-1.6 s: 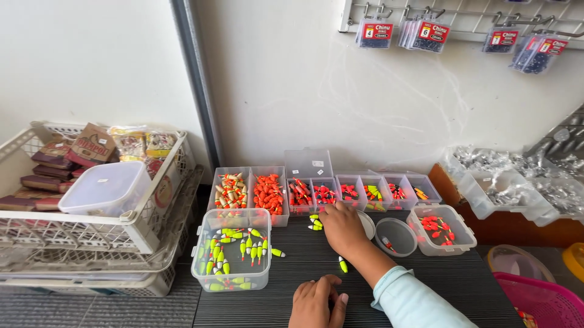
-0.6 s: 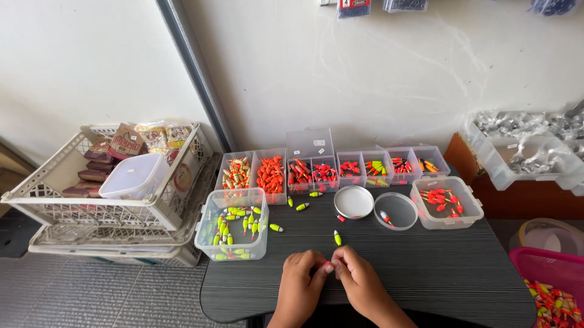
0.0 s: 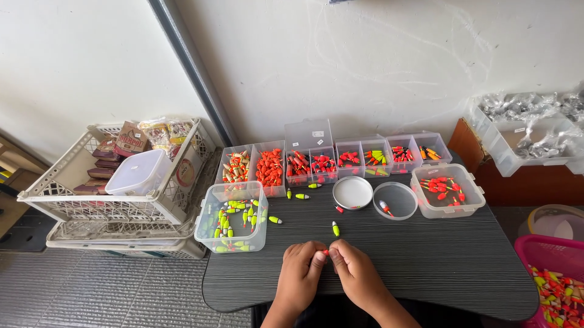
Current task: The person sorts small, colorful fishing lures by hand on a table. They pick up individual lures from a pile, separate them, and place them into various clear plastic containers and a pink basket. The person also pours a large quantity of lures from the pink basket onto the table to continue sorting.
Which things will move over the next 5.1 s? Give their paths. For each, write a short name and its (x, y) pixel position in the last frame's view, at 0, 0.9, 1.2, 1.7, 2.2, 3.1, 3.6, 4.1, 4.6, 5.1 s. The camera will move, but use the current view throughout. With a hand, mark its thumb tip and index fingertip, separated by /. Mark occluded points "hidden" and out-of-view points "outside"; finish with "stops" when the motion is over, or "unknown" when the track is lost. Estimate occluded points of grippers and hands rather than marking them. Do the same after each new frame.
handful of red and yellow lures: hidden hidden hidden hidden hidden hidden (542, 285) outside outside (410, 217)
left hand: (325, 253)/(325, 259) (325, 255)/(323, 255) (321, 250)/(322, 267) (322, 250)/(320, 268) (317, 251)/(318, 270) (327, 260)/(325, 258) unknown
right hand: (332, 251)/(333, 262) (331, 252)/(333, 265) (331, 252)/(330, 264) (331, 253)/(332, 264) (330, 254)/(330, 266) (568, 259)/(567, 263) (522, 298)/(526, 268) (571, 297)/(574, 287) outside (412, 243)/(405, 203)

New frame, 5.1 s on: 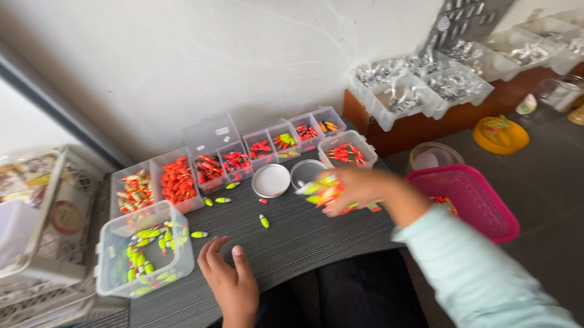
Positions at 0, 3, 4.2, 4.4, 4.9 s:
pink plastic basket: (464, 202) (464, 202) (464, 202) (479, 213) (480, 121)
handful of red and yellow lures: (324, 191) (222, 222) stops
left hand: (237, 250)/(226, 240) (282, 256)/(263, 224) (265, 254)/(244, 228) (261, 252)/(238, 233) (283, 260)/(246, 236)
right hand: (331, 214)/(317, 179) (386, 222)/(389, 217) (484, 231)/(515, 238) (489, 250)/(489, 240) (515, 152)/(502, 144)

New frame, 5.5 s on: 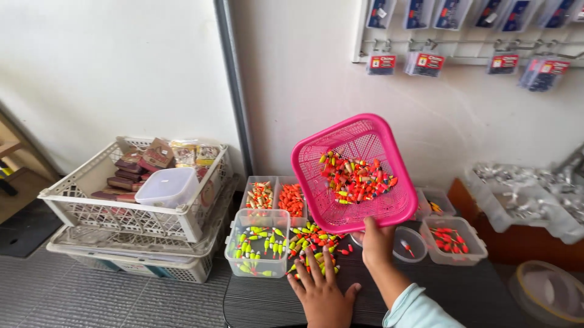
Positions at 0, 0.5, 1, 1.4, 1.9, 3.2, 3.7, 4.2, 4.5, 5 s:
pink plastic basket: (354, 173) (338, 184) (332, 177) (328, 178) (330, 176) (323, 196) (395, 163) outside outside outside
left hand: (360, 284)/(323, 247) (351, 266)/(316, 231) (347, 255)/(316, 225) (349, 259)/(315, 232) (354, 256)/(311, 226) (354, 255)/(313, 239) (356, 255)/(320, 227) (377, 300)/(382, 278) (370, 283)/(374, 271) (376, 284)/(374, 271)
right hand: (368, 219)/(378, 204) (360, 224)/(367, 211) (356, 220)/(383, 203) (353, 220)/(370, 201) (359, 215)/(367, 200) (375, 208)/(380, 201) (405, 218)/(415, 213) outside outside outside

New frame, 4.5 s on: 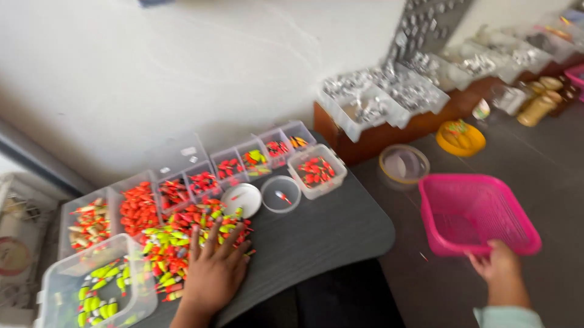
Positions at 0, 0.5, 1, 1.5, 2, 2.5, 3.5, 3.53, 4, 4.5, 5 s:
pink plastic basket: (476, 215) (423, 226) stops
yellow and white lure: hidden hidden (232, 273) (230, 273) (228, 286) (229, 288) stops
left hand: (248, 259)/(249, 244) (250, 260)/(245, 247) (204, 299)/(203, 293) (221, 292)/(217, 282) (222, 290)/(223, 299) (225, 294)/(228, 291) (233, 293)/(227, 289) stops
right hand: (487, 240)/(487, 240) (426, 263)/(429, 258) (355, 293)/(351, 285) (239, 282)/(245, 273) (239, 285)/(238, 281) (237, 281)/(248, 288) (235, 280)/(250, 289) (235, 280)/(251, 288) (234, 283)/(245, 292) (236, 280)/(249, 289) (235, 283)/(251, 292)

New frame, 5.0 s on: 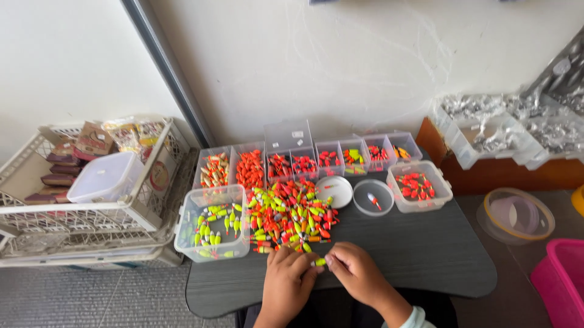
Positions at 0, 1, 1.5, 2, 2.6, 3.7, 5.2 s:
left hand: (321, 267)/(316, 259) (318, 267)/(313, 265) (320, 266)/(312, 268) (319, 265)/(313, 267) (224, 226)/(201, 216) (311, 245)/(309, 250) (313, 247)/(310, 251)
right hand: (326, 256)/(336, 270) (328, 258)/(333, 270) (326, 257)/(331, 270) (324, 260)/(330, 270) (297, 235)/(302, 226) (325, 251)/(325, 243) (332, 242)/(333, 253)

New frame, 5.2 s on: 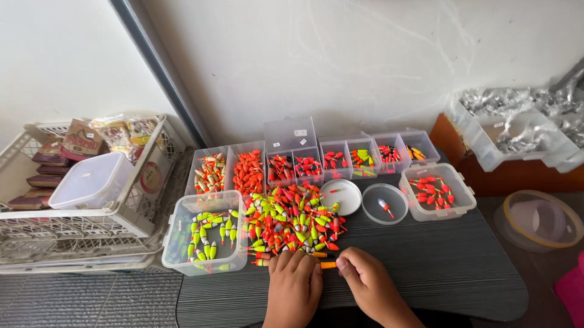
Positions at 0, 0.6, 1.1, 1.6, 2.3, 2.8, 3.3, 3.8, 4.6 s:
orange lure: (328, 265) (328, 265) (330, 270) (326, 267) (416, 153) stops
yellow and white lure: hidden hidden hidden hidden hidden (317, 260) (320, 272) (323, 269) (324, 266)
left hand: (317, 265)/(314, 269) (316, 265)/(314, 270) (321, 268)/(318, 272) (312, 267)/(313, 267) (298, 259)/(303, 254) (313, 271)/(313, 254) (317, 268)/(314, 275) (320, 269)/(316, 270) (323, 271)/(319, 263)
right hand: (339, 260)/(340, 272) (340, 261)/(346, 277) (335, 265)/(341, 275) (330, 271)/(335, 273) (385, 202)/(382, 199) (324, 264)/(324, 258) (325, 272)/(326, 275) (331, 265)/(331, 277) (332, 263)/(335, 277)

